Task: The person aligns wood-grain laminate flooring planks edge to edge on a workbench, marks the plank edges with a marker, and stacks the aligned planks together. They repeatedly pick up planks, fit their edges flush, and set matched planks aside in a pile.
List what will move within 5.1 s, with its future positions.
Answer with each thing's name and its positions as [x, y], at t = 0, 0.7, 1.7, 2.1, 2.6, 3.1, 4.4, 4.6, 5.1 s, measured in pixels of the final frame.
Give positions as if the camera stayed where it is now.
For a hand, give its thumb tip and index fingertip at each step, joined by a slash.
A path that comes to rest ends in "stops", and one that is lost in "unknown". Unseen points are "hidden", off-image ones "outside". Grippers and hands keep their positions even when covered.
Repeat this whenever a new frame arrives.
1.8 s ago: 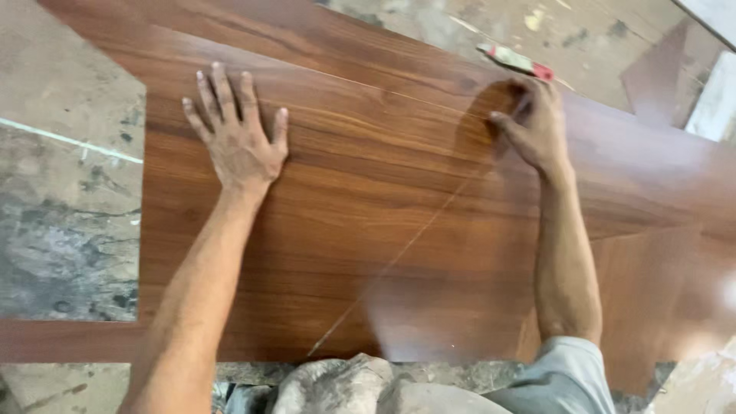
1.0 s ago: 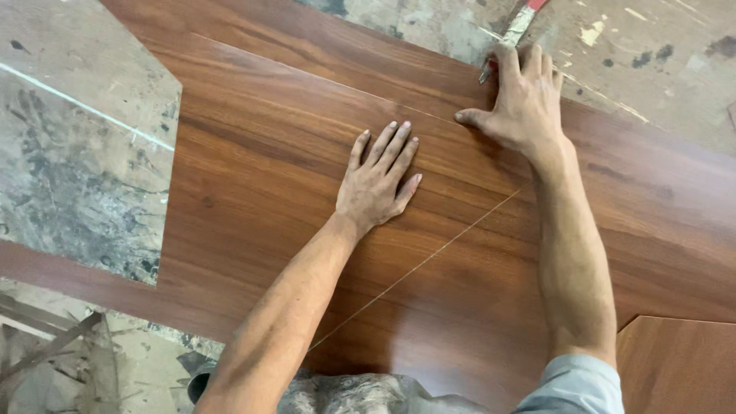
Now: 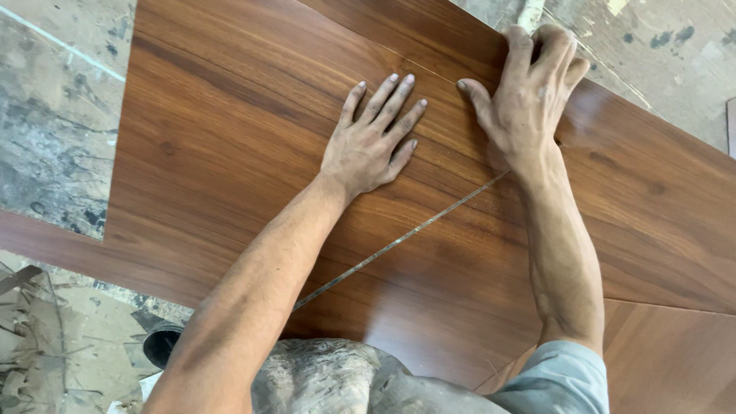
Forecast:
wood-grain laminate piece with long narrow strip: [265, 155] [265, 155] [265, 155] [265, 155] [265, 155] [265, 155] [250, 184] [269, 171] [217, 211]
large wood-grain laminate sheet: [638, 230] [651, 243] [687, 262] [690, 260] [682, 257] [697, 263] [644, 341] stops
left hand: [415, 144]/[423, 102] [412, 142]/[423, 99] [403, 147]/[414, 105] [403, 146]/[414, 105] [406, 145]/[415, 106] [403, 143]/[415, 103] [195, 245]/[195, 231] [174, 224]/[188, 227] [141, 238]/[162, 214]
right hand: [470, 94]/[515, 37] [469, 91]/[512, 19] [540, 112]/[579, 91] [540, 124]/[570, 73] [545, 130]/[593, 82] [548, 138]/[598, 78] [352, 235]/[362, 223] [346, 227]/[352, 220] [367, 227]/[367, 225]

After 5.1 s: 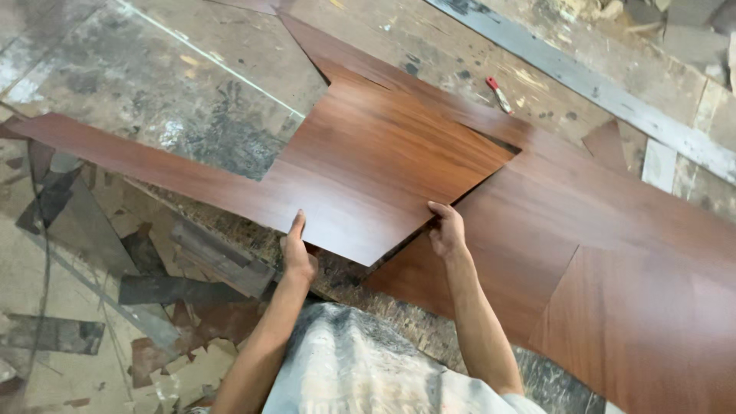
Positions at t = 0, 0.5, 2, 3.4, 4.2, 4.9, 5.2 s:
wood-grain laminate piece with long narrow strip: [374, 167] [354, 194] [329, 196] [125, 173] [2, 127] [304, 191] [291, 199]
large wood-grain laminate sheet: [598, 219] [598, 219] [598, 219] [570, 229] [548, 275] stops
left hand: [296, 214]/[300, 211] [276, 252]/[273, 250] [251, 257]/[241, 250] [84, 44]/[44, 4] [165, 71]/[121, 10] [366, 132]/[379, 88] [300, 268]/[301, 251]
right hand: [433, 200]/[432, 201] [447, 221]/[450, 221] [469, 187]/[471, 188] [473, 184]/[479, 181] [379, 221]/[380, 212] [370, 251]/[377, 241] [539, 346]/[563, 353]

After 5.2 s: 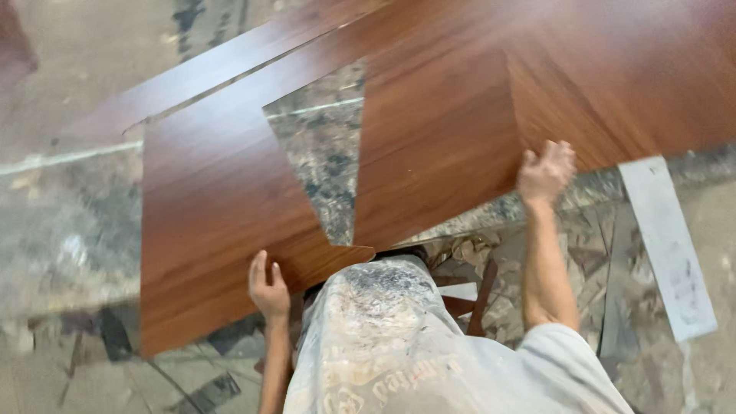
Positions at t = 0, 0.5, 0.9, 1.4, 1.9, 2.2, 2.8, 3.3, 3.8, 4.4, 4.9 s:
wood-grain laminate piece with long narrow strip: [219, 213] [222, 228] stops
trapezoid wood-grain laminate panel: [604, 80] [604, 80] [514, 158] [508, 184] [472, 200] [305, 245] [292, 229] [213, 256] [210, 241] stops
left hand: [273, 260]/[262, 248] [258, 333]/[235, 352] [263, 337]/[250, 339] [205, 346]/[192, 343] [291, 302]/[290, 288] [300, 287]/[317, 281] [263, 263]/[258, 246] [160, 329]/[125, 324] [179, 349]/[147, 332] [172, 351]/[146, 339] [174, 353]/[151, 343]
right hand: [527, 147]/[554, 135] [496, 194]/[507, 182] [547, 200]/[604, 204] [535, 243]/[537, 245] [452, 261]/[451, 258] [293, 297]/[282, 297] [389, 286]/[395, 281] [333, 269]/[334, 268] [330, 257]/[331, 262] [338, 263]/[346, 264] [338, 262]/[343, 265]

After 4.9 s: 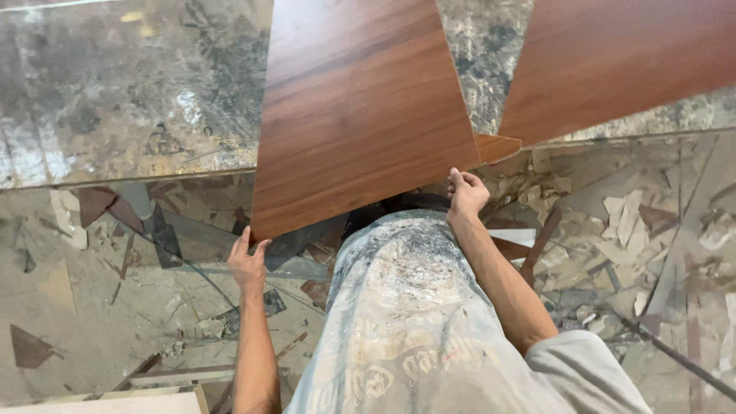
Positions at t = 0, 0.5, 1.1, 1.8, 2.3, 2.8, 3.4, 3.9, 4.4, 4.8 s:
wood-grain laminate piece with long narrow strip: [497, 147] [500, 142] [493, 121] [497, 101] [505, 118] [437, 116] [431, 96] [428, 93] [419, 96] [415, 99]
trapezoid wood-grain laminate panel: [357, 103] [357, 104] [342, 95] [348, 72] [346, 88] [290, 101] [288, 85] [287, 78] [292, 79] [295, 85]
left hand: [269, 238]/[248, 223] [270, 239]/[254, 225] [254, 228]/[237, 211] [265, 214]/[243, 198] [263, 235]/[243, 219] [225, 255]/[201, 244] [223, 225]/[200, 212] [216, 229]/[201, 215] [216, 229]/[205, 220] [225, 235]/[207, 223]
right hand: [453, 165]/[457, 169] [461, 161]/[460, 164] [458, 139]/[458, 143] [465, 119]/[461, 126] [473, 142]/[469, 148] [411, 134]/[408, 141] [404, 114]/[403, 125] [412, 104]/[421, 114] [423, 102]/[435, 110] [428, 99]/[437, 108]

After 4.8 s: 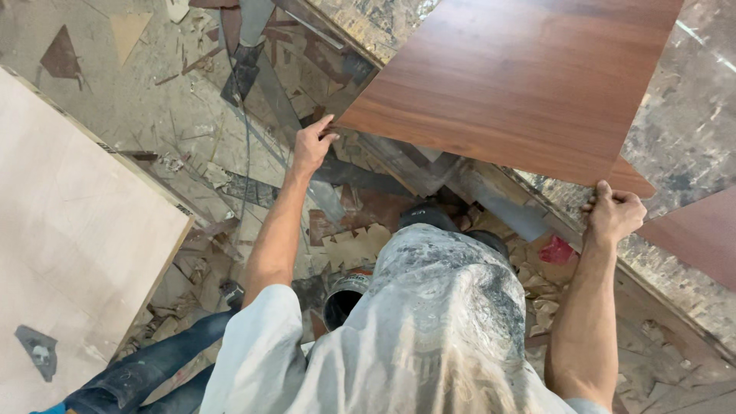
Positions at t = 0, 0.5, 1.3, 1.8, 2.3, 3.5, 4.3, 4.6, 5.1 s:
red and white utility knife: hidden hidden hidden outside hidden [639, 200] [616, 173] stops
wood-grain laminate piece with long narrow strip: [630, 179] [649, 181] [638, 179] [659, 186] stops
trapezoid wood-grain laminate panel: [523, 69] [522, 57] [516, 50] [507, 64] [509, 64] [509, 64] [526, 50] [518, 54] [523, 48]
left hand: [339, 131]/[335, 109] [341, 122]/[340, 109] [558, 163]/[603, 95] [551, 175]/[589, 110] [552, 181]/[595, 117] [568, 185]/[625, 126] [402, 116]/[396, 83] [348, 135]/[337, 98] [351, 124]/[348, 94]
right hand: [604, 180]/[602, 193] [606, 174]/[602, 188] [581, 186]/[581, 200] outside unknown

